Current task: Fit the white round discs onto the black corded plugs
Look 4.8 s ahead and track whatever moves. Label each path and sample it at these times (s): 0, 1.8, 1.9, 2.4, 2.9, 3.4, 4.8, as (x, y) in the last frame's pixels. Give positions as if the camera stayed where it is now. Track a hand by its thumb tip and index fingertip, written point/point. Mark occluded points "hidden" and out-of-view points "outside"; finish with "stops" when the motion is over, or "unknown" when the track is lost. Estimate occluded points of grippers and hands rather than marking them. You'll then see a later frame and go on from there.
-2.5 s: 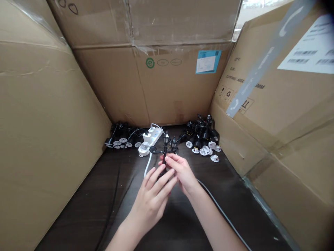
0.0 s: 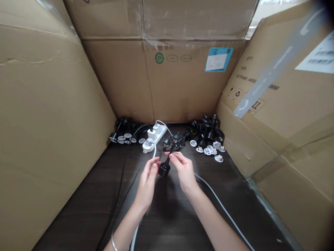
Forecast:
black miniature street lamp: (186, 137) (186, 137) (186, 137) (175, 139) (165, 147) (164, 152) (146, 134)
small black lantern head: hidden hidden hidden hidden (180, 129) (180, 129) (166, 124)
left hand: (158, 164)/(160, 158) (112, 122)/(113, 126) (123, 124)/(123, 126) (163, 146)/(165, 147) (160, 141)/(164, 140) (164, 143)/(167, 141) (152, 139)/(154, 141)
right hand: (171, 155)/(166, 153) (178, 151)/(171, 151) (183, 148)/(177, 147) (181, 137)/(177, 139) (175, 146)/(168, 144) (170, 151)/(164, 151) (167, 126)/(164, 125)

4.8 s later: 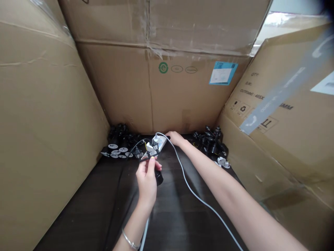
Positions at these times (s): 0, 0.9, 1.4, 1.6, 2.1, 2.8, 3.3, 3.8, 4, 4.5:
black miniature street lamp: (154, 162) (181, 170) (182, 171) (183, 172) (180, 170) (181, 172) (181, 172) (182, 173) (182, 173) (177, 186)
small black lantern head: (168, 137) (197, 156) (197, 157) (197, 158) (194, 160) (186, 165) (188, 168) (186, 169) (185, 168) (182, 168)
left hand: (154, 157)/(157, 159) (179, 170)/(179, 180) (181, 172)/(179, 183) (181, 172)/(179, 183) (179, 170)/(179, 180) (179, 171)/(179, 181) (180, 172)/(179, 182) (181, 172)/(179, 182) (180, 171)/(179, 181) (182, 170)/(184, 182)
right hand: (168, 138)/(164, 137) (201, 153)/(198, 146) (202, 156)/(197, 147) (201, 157)/(195, 148) (199, 158)/(195, 149) (191, 163)/(187, 157) (192, 165)/(189, 159) (192, 166)/(187, 162) (190, 164)/(185, 160) (184, 161)/(181, 161)

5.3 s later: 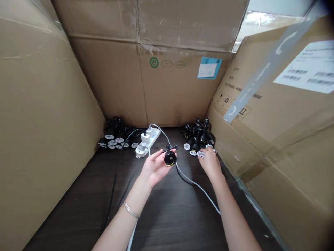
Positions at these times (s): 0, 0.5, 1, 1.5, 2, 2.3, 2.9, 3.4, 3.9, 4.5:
black miniature street lamp: (170, 156) (165, 151) (160, 148) (165, 151) (164, 151) (164, 151) (166, 152) (166, 151) (167, 152) (171, 153)
white round disc: (201, 154) (190, 150) (175, 158) (179, 154) (180, 155) (181, 154) (178, 158) (177, 156) (175, 156) (174, 161)
left hand: (164, 151)/(173, 150) (160, 149)/(162, 146) (164, 151)/(159, 146) (171, 155)/(164, 148) (167, 153)/(162, 149) (164, 151)/(161, 149) (167, 152)/(164, 150) (169, 153)/(166, 150) (168, 153)/(170, 149) (168, 151)/(170, 153)
right hand: (201, 155)/(199, 153) (192, 151)/(193, 153) (178, 154)/(178, 158) (180, 155)/(179, 158) (181, 162)/(182, 162) (181, 162)/(181, 163) (177, 166)/(174, 166) (178, 163)/(175, 161) (178, 162)/(175, 159) (171, 162)/(170, 152)

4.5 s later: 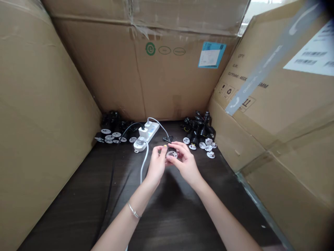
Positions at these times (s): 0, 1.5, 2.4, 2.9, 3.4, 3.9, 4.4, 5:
black miniature street lamp: (170, 146) (172, 143) (173, 145) (171, 144) (173, 144) (176, 146) (175, 155) (175, 157)
white round disc: (172, 155) (175, 150) (177, 151) (176, 151) (176, 149) (178, 153) (175, 150) (174, 152)
left hand: (166, 145)/(168, 147) (176, 152)/(177, 139) (177, 152)/(178, 143) (176, 152)/(176, 143) (177, 154)/(176, 140) (181, 158)/(179, 144) (174, 150)/(175, 143) (171, 150)/(176, 144)
right hand: (169, 156)/(169, 145) (179, 148)/(176, 139) (181, 149)/(177, 142) (178, 149)/(174, 140) (181, 147)/(176, 140) (181, 149)/(176, 142) stops

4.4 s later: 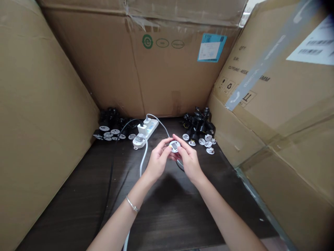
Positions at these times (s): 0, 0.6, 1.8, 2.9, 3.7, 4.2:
black miniature street lamp: (174, 151) (173, 153) (94, 123) stops
black miniature street lamp: (195, 134) (195, 134) (195, 134) (195, 131) (177, 139) (174, 142)
white round disc: (192, 143) (192, 143) (192, 143) hidden (174, 148) (169, 146)
left hand: (173, 146)/(174, 140) (170, 146)/(175, 140) (98, 125)/(93, 115) (138, 131)/(141, 122) (172, 153)/(167, 139) (169, 154)/(170, 142)
right hand: (178, 146)/(173, 136) (178, 146)/(173, 137) (175, 153)/(185, 131) (190, 140)/(191, 133) (181, 137)/(181, 135) (178, 142)/(179, 139)

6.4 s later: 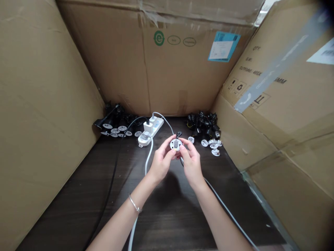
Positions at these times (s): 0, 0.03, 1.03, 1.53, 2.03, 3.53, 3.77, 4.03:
black miniature street lamp: (177, 138) (177, 138) (174, 138) (173, 139) (173, 138) (176, 139) (175, 139) (176, 150)

